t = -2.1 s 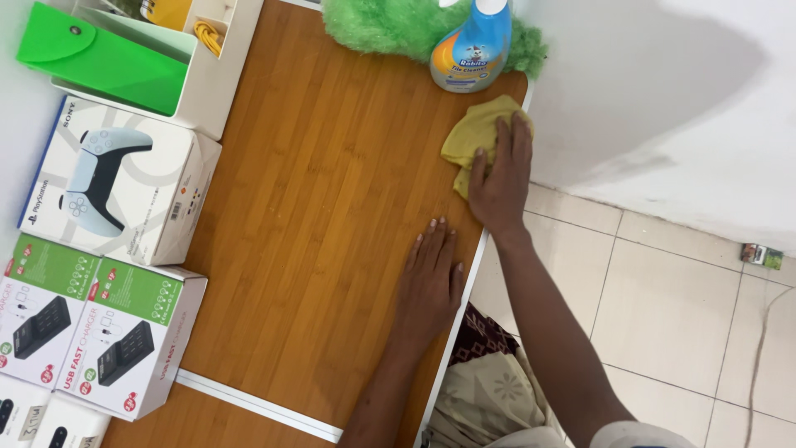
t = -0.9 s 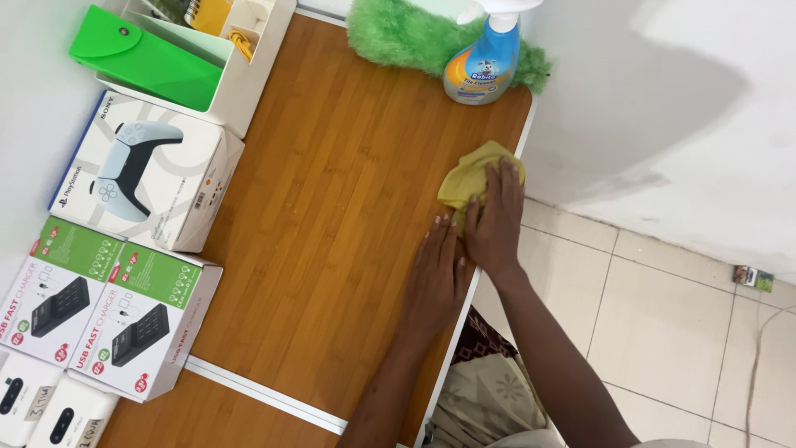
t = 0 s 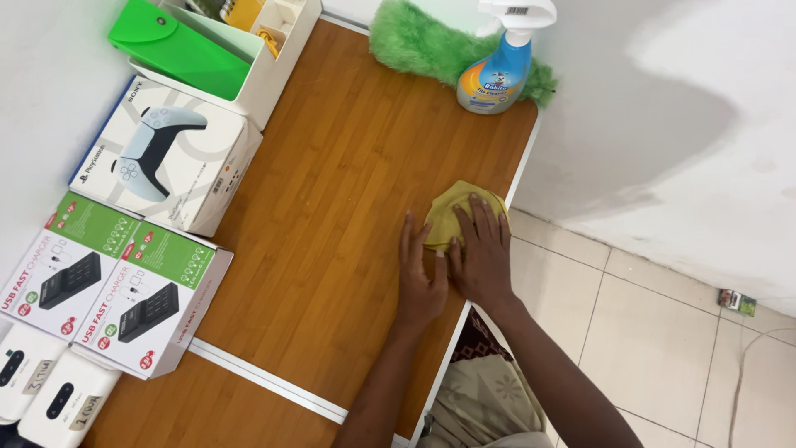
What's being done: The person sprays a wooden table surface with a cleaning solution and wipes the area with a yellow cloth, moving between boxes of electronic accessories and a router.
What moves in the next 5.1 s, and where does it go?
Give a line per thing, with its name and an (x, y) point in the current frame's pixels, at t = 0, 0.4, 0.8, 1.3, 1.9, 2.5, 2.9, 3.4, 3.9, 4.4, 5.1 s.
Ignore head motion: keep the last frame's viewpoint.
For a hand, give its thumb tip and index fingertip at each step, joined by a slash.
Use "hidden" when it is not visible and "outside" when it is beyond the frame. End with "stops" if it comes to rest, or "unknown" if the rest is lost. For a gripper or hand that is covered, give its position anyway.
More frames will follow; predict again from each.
yellow cloth: (463, 214) (443, 177) (426, 153) (401, 106) (351, 58) (329, 32) (331, 44) (328, 23) (330, 62) (337, 35) (325, 61)
left hand: (439, 251)/(430, 221) (452, 253)/(440, 219) (444, 245)/(429, 213) (379, 196)/(369, 169) (364, 181)/(345, 153) (356, 176)/(342, 151) (354, 177)/(337, 148) (346, 175)/(329, 147) (319, 168)/(311, 149) (323, 174)/(305, 147) (325, 170)/(308, 148)
right hand: (455, 239)/(459, 208) (433, 197)/(436, 166) (416, 170)/(418, 139) (392, 125)/(393, 93) (344, 75)/(343, 44) (319, 39)/(320, 10) (325, 62)/(322, 31) (318, 40)/(323, 9) (316, 75)/(325, 45) (317, 41)/(321, 11) (310, 77)/(305, 42)

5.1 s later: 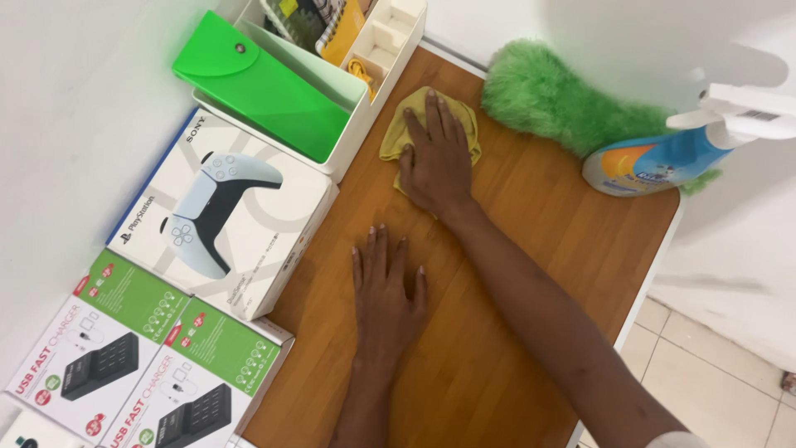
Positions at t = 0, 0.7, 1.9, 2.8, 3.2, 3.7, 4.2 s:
yellow cloth: (429, 132) (444, 84) (419, 121) (378, 233) (359, 276) (348, 302) (366, 316)
left hand: (419, 271)/(401, 240) (414, 148)/(419, 95) (424, 154)/(406, 115) (386, 266)/(365, 230) (381, 307)/(345, 279) (387, 329)/(337, 312) (396, 347)/(356, 321)
right hand: (408, 148)/(409, 107) (440, 74)/(434, 47) (428, 133)/(413, 106) (392, 253)/(371, 224) (373, 294)/(351, 271) (359, 319)/(337, 300) (383, 332)/(358, 312)

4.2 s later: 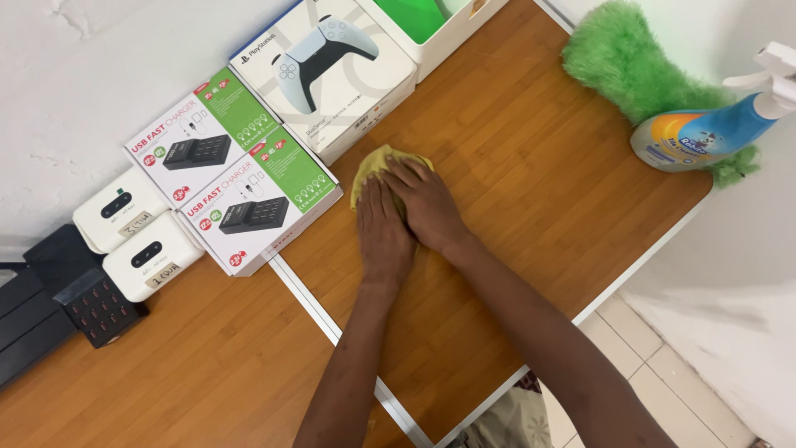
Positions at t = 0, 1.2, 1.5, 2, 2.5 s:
yellow cloth: (388, 177) (445, 303) (448, 365) (442, 406) (384, 357)
left hand: (404, 214)/(379, 178) (448, 344)/(435, 303) (457, 424)/(441, 370) outside/(435, 417) (383, 380)/(372, 355)
right hand: (398, 194)/(383, 172) (457, 330)/(443, 295) (465, 402)/(448, 359) (468, 443)/(449, 418) (405, 384)/(385, 363)

